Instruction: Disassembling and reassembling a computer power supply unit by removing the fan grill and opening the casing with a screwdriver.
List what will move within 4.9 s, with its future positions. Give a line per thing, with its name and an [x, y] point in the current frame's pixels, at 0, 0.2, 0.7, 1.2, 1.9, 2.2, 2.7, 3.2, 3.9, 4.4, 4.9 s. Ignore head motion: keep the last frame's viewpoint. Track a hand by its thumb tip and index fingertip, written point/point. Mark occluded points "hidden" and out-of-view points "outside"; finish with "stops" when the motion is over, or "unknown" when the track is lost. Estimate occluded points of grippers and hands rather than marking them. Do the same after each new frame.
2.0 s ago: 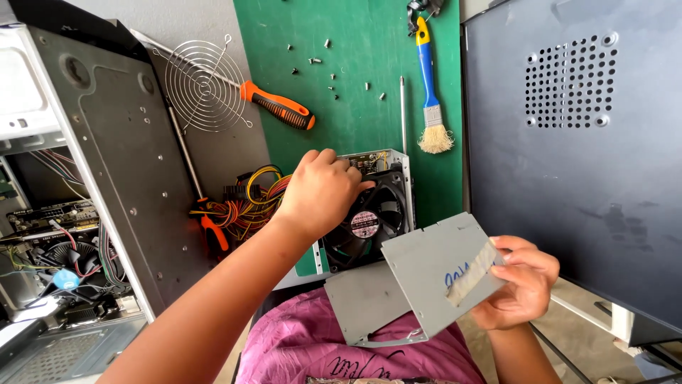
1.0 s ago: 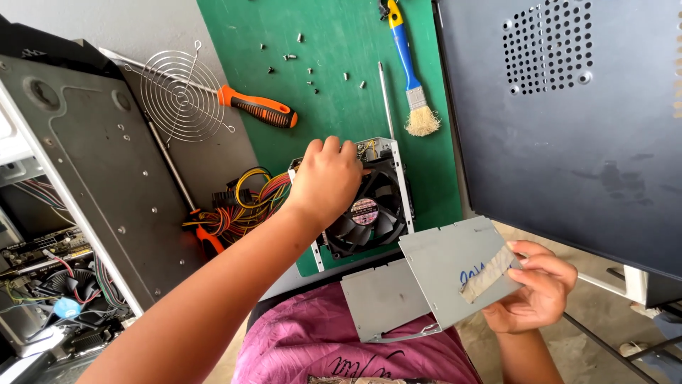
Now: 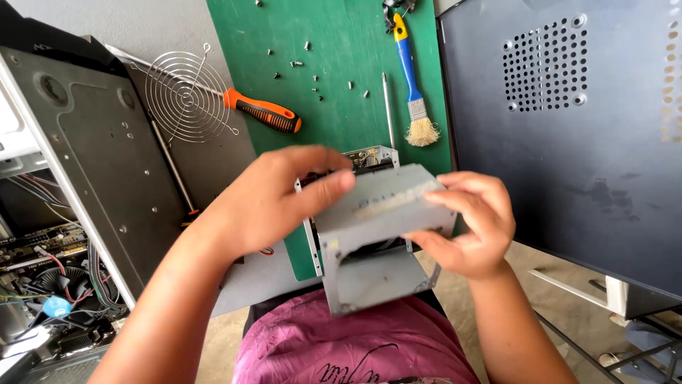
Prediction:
grey metal power supply cover: [384, 229] [369, 216] [363, 194] [349, 180] [348, 173] [346, 167] [342, 166] [341, 164] [340, 173] [341, 176] [347, 177]
left hand: [353, 179]/[351, 165] [355, 216]/[340, 159] [345, 180]/[327, 142] [337, 138]/[320, 146] [343, 190]/[307, 157] [344, 185]/[311, 154] [341, 183]/[311, 151] [341, 188]/[308, 156] [342, 192]/[311, 161] [343, 191]/[311, 162] [331, 184]/[300, 171]
right hand: [405, 232]/[428, 194] [384, 202]/[407, 166] [389, 181]/[407, 148] [368, 174]/[386, 142] [369, 168]/[384, 136] [366, 163]/[378, 141] [365, 161]/[374, 144] [362, 161]/[367, 144] [353, 190]/[355, 153] [352, 191]/[356, 156] [363, 170]/[383, 120]

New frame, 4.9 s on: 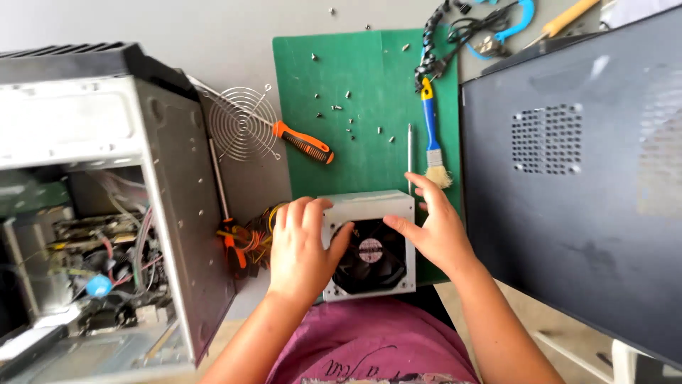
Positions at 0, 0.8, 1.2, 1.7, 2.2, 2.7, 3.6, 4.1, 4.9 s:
grey metal power supply cover: [368, 226] [359, 260] [366, 259] [369, 279] [368, 286] [367, 289] [365, 287] [365, 289] [361, 299]
power supply unit with fan and cables: [368, 245] [360, 278] [365, 281] [365, 290] [364, 294] [362, 294] [363, 293] [363, 294] [362, 299]
left hand: [352, 230]/[327, 213] [344, 281]/[316, 238] [351, 297]/[334, 243] [348, 322]/[310, 239] [347, 318]/[315, 242] [318, 288]/[315, 236] [345, 334]/[321, 246] [347, 335]/[322, 248] [347, 344]/[323, 264]
right hand: [383, 222]/[407, 180] [391, 286]/[408, 246] [391, 305]/[410, 273] [388, 320]/[406, 259] [386, 313]/[407, 269] [386, 315]/[405, 275] [386, 334]/[394, 270] [395, 341]/[392, 251] [387, 343]/[382, 264]

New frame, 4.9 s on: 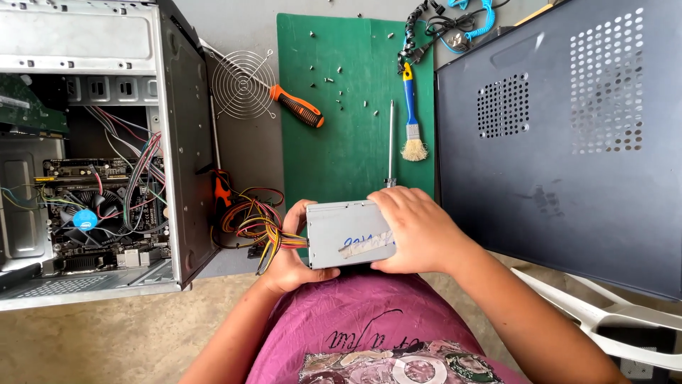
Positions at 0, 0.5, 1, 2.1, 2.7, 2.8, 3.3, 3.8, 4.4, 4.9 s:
grey metal power supply cover: [352, 233] [350, 235] [349, 235] [354, 197] [356, 196] [356, 198] [346, 186] [346, 186] [348, 183] [347, 177]
power supply unit with fan and cables: [352, 237] [350, 238] [349, 239] [354, 194] [356, 192] [356, 193] [346, 188] [346, 188] [348, 186] [349, 178]
left hand: [338, 273]/[317, 203] [341, 281]/[314, 200] [346, 275]/[319, 206] [331, 147]/[325, 169] [335, 155]/[321, 170] [337, 165]/[319, 171] [318, 203]/[302, 170] [309, 210]/[297, 213] [331, 241]/[307, 214] [332, 229]/[303, 202]
right hand: [375, 271]/[369, 201] [367, 270]/[361, 204] [367, 273]/[361, 206] [385, 210]/[399, 164] [387, 205]/[392, 177] [387, 207]/[392, 177] [380, 201]/[388, 175] [376, 214]/[392, 224] [386, 206]/[396, 204] [381, 202]/[396, 200]

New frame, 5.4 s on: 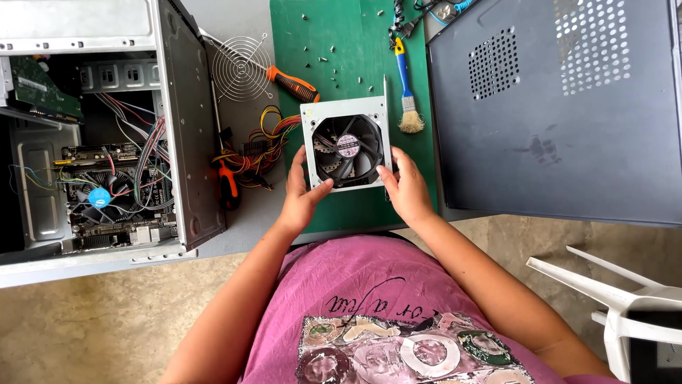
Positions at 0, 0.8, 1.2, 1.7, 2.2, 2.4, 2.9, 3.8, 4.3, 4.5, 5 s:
grey metal power supply cover: [345, 144] [346, 141] [352, 142] [355, 158] [356, 156] [357, 163] [353, 176] [351, 176] [347, 170] [347, 173] [352, 177]
power supply unit with fan and cables: [346, 146] [346, 143] [353, 160] [356, 169] [357, 167] [358, 172] [354, 180] [351, 180] [348, 174] [347, 176] [352, 180]
left hand: [331, 180]/[302, 148] [304, 118]/[295, 124] [324, 154]/[302, 141] [337, 170]/[313, 138] [319, 160]/[313, 138] [321, 172]/[313, 148] [326, 176]/[318, 159] [327, 163]/[322, 158] [333, 186]/[320, 156] [350, 217]/[316, 150] [351, 213]/[319, 156]
right hand: [381, 167]/[394, 148] [366, 101]/[384, 86] [379, 143]/[391, 116] [381, 184]/[394, 151] [378, 175]/[395, 149] [379, 181]/[395, 153] [364, 208]/[365, 143] [361, 214]/[366, 141] [352, 210]/[361, 142] [354, 210]/[359, 141] [349, 215]/[364, 148]

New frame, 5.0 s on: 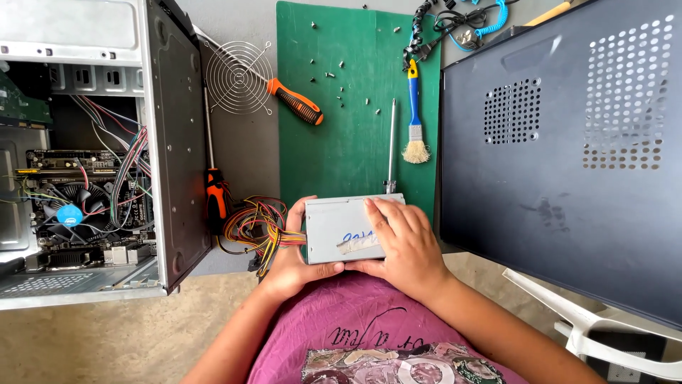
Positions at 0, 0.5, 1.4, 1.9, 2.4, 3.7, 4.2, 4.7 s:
grey metal power supply cover: [350, 228] [351, 238] [347, 243] [346, 244] [347, 221] [354, 188] [348, 203] [349, 201]
power supply unit with fan and cables: [350, 231] [351, 241] [347, 246] [346, 247] [347, 225] [354, 187] [349, 206] [349, 204]
left hand: [346, 270]/[316, 198] [329, 279]/[318, 207] [305, 227]/[315, 214] [316, 238]/[314, 215] [336, 262]/[312, 194] [339, 152]/[331, 168] [340, 171]/[304, 177] [351, 225]/[342, 191]
right hand: [344, 267]/[366, 201] [348, 277]/[372, 209] [345, 283]/[369, 215] [349, 282]/[368, 215] [348, 263]/[370, 189] [364, 234]/[373, 222] [358, 248]/[359, 243] [398, 233]/[398, 215]

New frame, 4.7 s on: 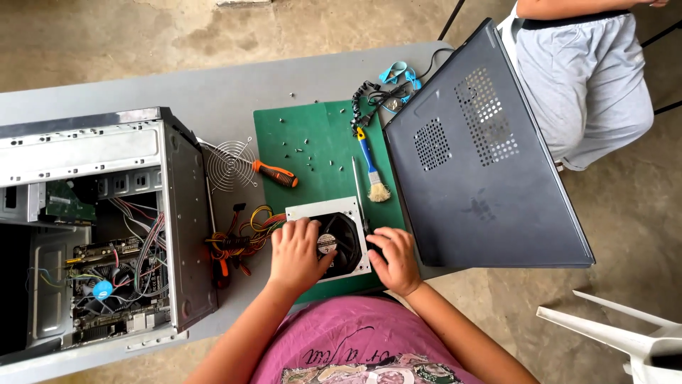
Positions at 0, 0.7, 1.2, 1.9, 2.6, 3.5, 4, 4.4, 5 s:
right hand: [368, 253]/[365, 239] [353, 230]/[350, 220] [352, 234]/[349, 222] [354, 247]/[362, 226] [355, 248]/[368, 227] [353, 236]/[367, 217] [355, 201]/[359, 193] [352, 201]/[351, 196] [366, 228]/[375, 223]

